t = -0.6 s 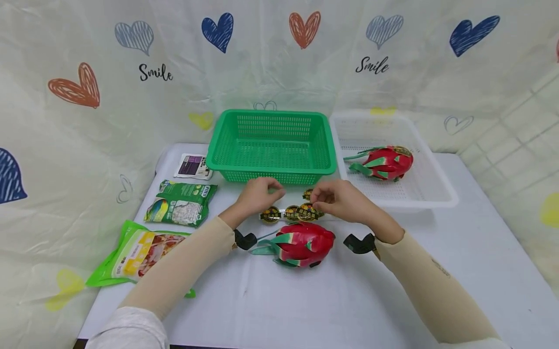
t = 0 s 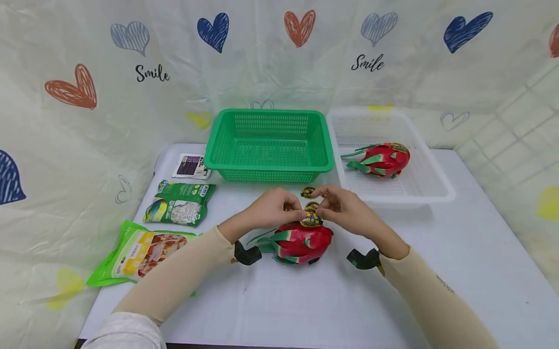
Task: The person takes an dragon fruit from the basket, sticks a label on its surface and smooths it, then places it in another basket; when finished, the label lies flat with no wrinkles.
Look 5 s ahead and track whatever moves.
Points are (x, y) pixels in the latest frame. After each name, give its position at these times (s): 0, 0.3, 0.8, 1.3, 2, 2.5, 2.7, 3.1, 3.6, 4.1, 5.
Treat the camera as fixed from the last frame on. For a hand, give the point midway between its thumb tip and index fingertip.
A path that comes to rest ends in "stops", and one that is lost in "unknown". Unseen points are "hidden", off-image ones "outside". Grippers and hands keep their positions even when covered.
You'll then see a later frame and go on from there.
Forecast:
gold and black oval label sticker: (311, 220) (311, 222) (310, 229) stops
left hand: (310, 219) (310, 223) (310, 229) (309, 230) (308, 230) (310, 238) (308, 236) (309, 237) (309, 234) (312, 227) (311, 228)
right hand: (323, 209) (326, 223) (329, 229) (328, 227) (330, 239) (332, 234) (332, 234) (330, 237) (331, 235) (329, 225) (331, 229)

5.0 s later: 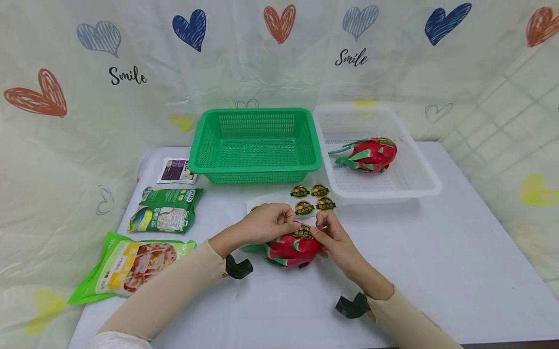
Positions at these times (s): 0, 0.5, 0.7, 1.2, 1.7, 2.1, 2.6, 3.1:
red dragon fruit with green tips: (293, 247) (293, 245) (289, 246) (288, 248) (293, 251) (324, 240) (366, 204) (385, 178)
gold and black oval label sticker: (303, 233) (304, 233) (301, 233) (299, 236) (308, 240) (343, 229) (388, 192) (411, 165)
left hand: (302, 228) (305, 211) (310, 182) (325, 144) stops
right hand: (322, 228) (305, 230) (295, 244) (294, 244) (298, 249) (330, 239) (373, 200) (398, 172)

